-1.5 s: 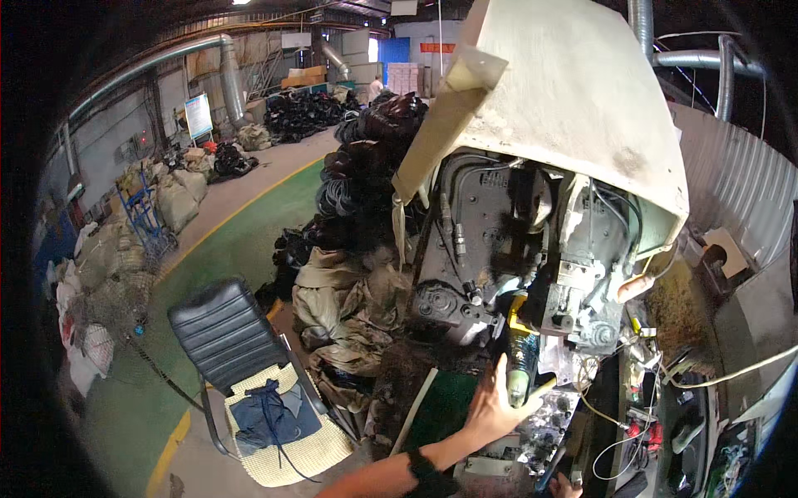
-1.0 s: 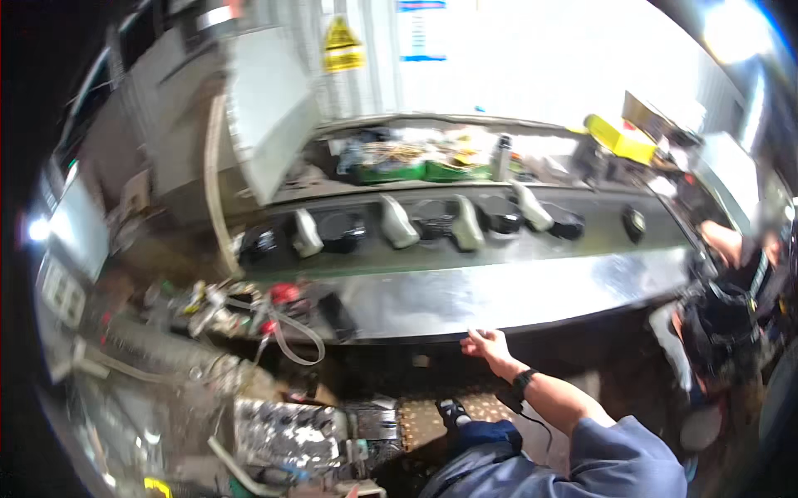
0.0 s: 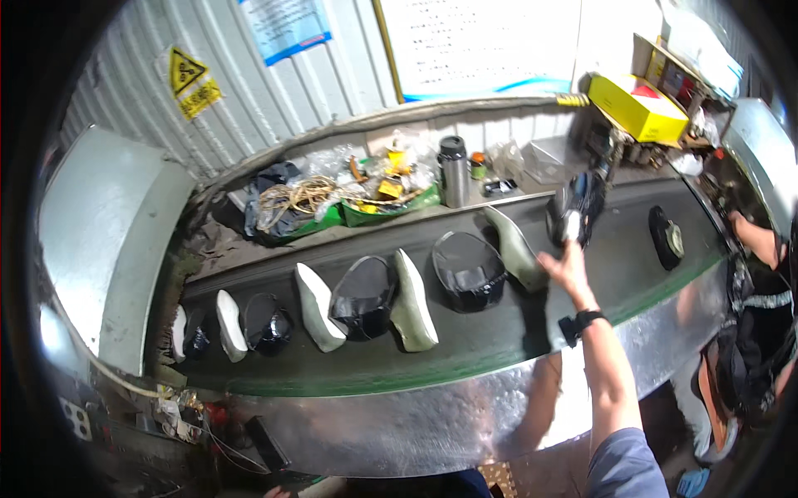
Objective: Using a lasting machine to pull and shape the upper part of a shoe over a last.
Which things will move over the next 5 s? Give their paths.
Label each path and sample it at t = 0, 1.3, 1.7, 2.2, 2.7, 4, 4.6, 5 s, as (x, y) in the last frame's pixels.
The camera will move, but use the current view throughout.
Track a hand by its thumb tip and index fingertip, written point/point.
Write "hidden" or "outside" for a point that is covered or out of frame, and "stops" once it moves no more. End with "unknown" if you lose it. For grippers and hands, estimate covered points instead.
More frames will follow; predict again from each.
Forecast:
black leather shoe upper: (577, 209) (521, 425) (436, 462) (424, 441) (415, 442) hidden hidden outside
green shoe last: (515, 249) (427, 430) (420, 420) (452, 472) (448, 475) hidden hidden hidden
left hand: outside/(289, 495) (439, 455)/(401, 419) (403, 412)/(423, 412) (390, 380)/(388, 387) (403, 402)/(384, 395) unknown
right hand: (542, 257)/(567, 233) (553, 458)/(553, 442) outside/(472, 497) (432, 497)/(461, 456) (444, 495)/(447, 458) unknown

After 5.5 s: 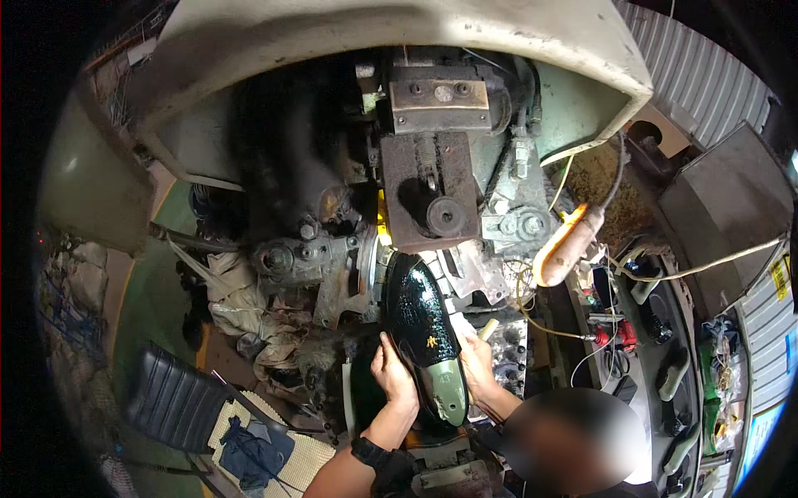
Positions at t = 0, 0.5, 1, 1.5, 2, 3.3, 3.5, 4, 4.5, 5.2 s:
black shoe on green last: hidden hidden hidden hidden hidden (558, 497) outside outside outside hidden
left hand: (377, 336)/(395, 334) (398, 335)/(413, 322) (326, 385)/(317, 370) (327, 407)/(330, 417) (395, 443)/(383, 433) (553, 459)/(584, 449) (618, 446)/(631, 438) (685, 469)/(687, 473) (629, 495)/(626, 487) (577, 482)/(579, 472)
right hand: (454, 333)/(445, 330) (464, 338)/(449, 330) (463, 344)/(449, 332) (463, 346)/(451, 332) (528, 354)/(528, 349) outside/(542, 494) outside outside outside outside

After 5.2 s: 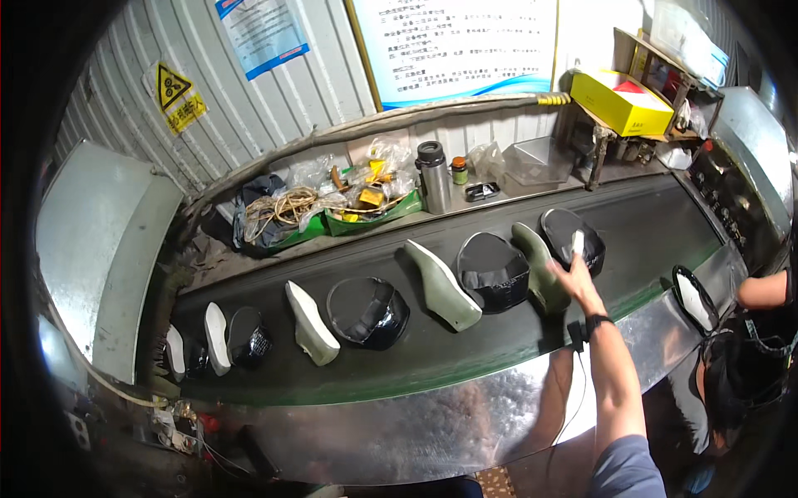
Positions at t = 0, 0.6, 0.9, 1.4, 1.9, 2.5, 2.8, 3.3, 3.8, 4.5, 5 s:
black leather shoe upper: (574, 240) (557, 400) (508, 428) (504, 430) (403, 461) (398, 457) (365, 471) outside hidden hidden hidden
green shoe last: (540, 268) (503, 413) (427, 470) (412, 457) outside (421, 493) outside hidden hidden hidden hidden
left hand: outside/(349, 497) (466, 440)/(473, 426) (421, 470)/(431, 442) (416, 446)/(380, 430) (386, 406)/(379, 405) (391, 412)/(372, 408) (351, 424)/(344, 429) outside unknown
right hand: (549, 271)/(571, 253) (510, 457)/(555, 415) (566, 450)/(571, 444) (511, 477)/(522, 466) outside outside/(431, 474) outside/(419, 486) outside unknown

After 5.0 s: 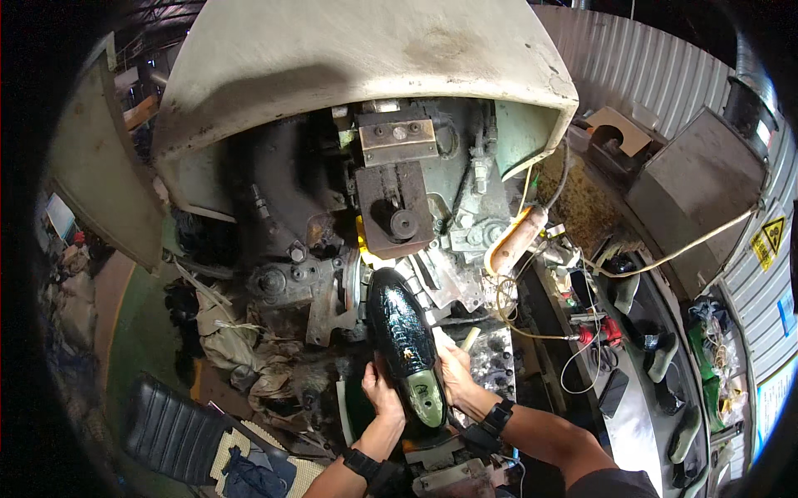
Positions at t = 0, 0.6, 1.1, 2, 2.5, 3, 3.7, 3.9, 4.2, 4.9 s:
black leather shoe upper: hidden hidden hidden hidden hidden outside (571, 492) (622, 492) (642, 494) outside
left hand: (377, 354)/(387, 353) (329, 462)/(332, 459) (337, 451)/(332, 446) (394, 481)/(387, 473) outside outside/(254, 485) (583, 462)/(587, 433) (644, 451)/(650, 443) (691, 482)/(696, 455) (708, 462)/(702, 459)
right hand: (434, 337)/(424, 339) (524, 407)/(525, 412) (524, 408)/(524, 408) (544, 386)/(544, 385) (555, 369)/(549, 360) (509, 461)/(500, 453) outside outside outside outside

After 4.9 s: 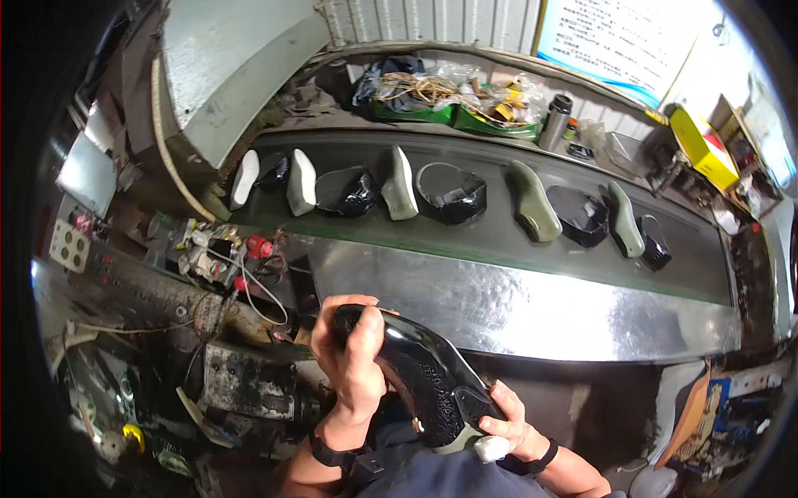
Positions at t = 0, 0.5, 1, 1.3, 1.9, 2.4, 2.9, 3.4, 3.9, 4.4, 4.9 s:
black leather shoe upper: (421, 373) (404, 352) (413, 325) (419, 314) (487, 288) (503, 279) (506, 275) (511, 286) (518, 297) (648, 332) (693, 328)
green shoe last: (459, 439) (417, 419) (448, 408) (452, 398) (538, 373) (554, 357) (550, 359) (554, 359) (545, 343) (654, 328) (697, 317)
black leather shoe upper: (653, 243) (653, 243) (653, 243) (653, 243) (653, 243) (653, 243) (653, 243) (653, 243) (653, 243) (653, 243) (677, 245)
left hand: (365, 310)/(367, 303) (344, 268)/(360, 287) (352, 255)/(388, 248) (363, 239)/(386, 241) (470, 255)/(456, 208) (487, 266)/(476, 206) (494, 298)/(480, 213) (492, 318)/(473, 229) (512, 250)/(514, 256) (564, 286)/(552, 274) (526, 280)/(516, 272)
right hand: (470, 445)/(475, 422) (439, 428)/(437, 421) (442, 429)/(467, 394) (456, 407)/(476, 372) (503, 397)/(548, 341) (515, 396)/(558, 336) (517, 393)/(549, 344) (527, 396)/(548, 345) (544, 364)/(575, 335) (669, 346)/(664, 349) (671, 258)/(686, 252)

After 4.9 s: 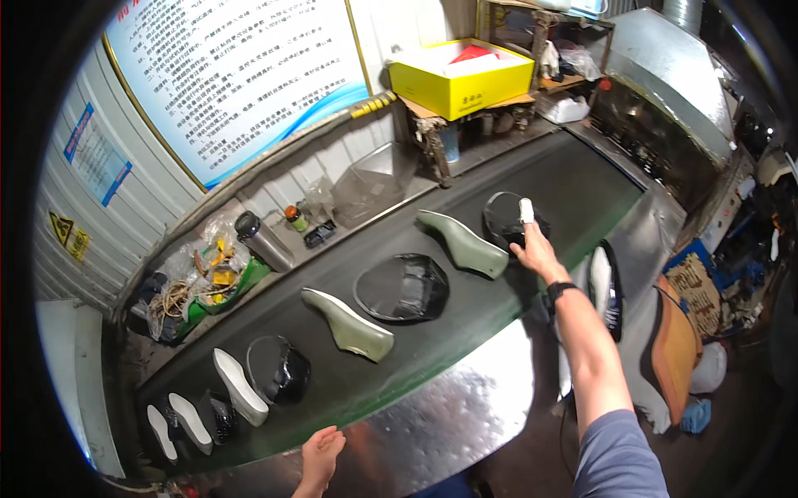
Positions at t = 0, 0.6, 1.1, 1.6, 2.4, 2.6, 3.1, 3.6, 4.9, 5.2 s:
black leather shoe upper: (511, 220) (537, 304) (465, 413) (457, 415) (442, 416) (442, 416) (442, 416) (442, 416) hidden hidden
green shoe last: (464, 244) (483, 347) (410, 467) (410, 467) (410, 467) (410, 467) (410, 467) (410, 467) hidden hidden
black leather shoe upper: (401, 288) (401, 288) (401, 288) (374, 374) (342, 479) (296, 467) (300, 467) (341, 489) outside hidden
green shoe last: (348, 325) (361, 319) (302, 436) (287, 492) (264, 469) outside outside outside hidden hidden
left hand: (340, 437)/(334, 427) (376, 314)/(346, 328) (272, 447)/(309, 431) outside/(280, 496) (255, 479)/(265, 477) (249, 449)/(253, 452) (260, 452)/(264, 454) (294, 475)/(281, 475) unknown
right hand: (513, 244)/(530, 216) (504, 403)/(522, 333) (461, 422)/(478, 391) unknown

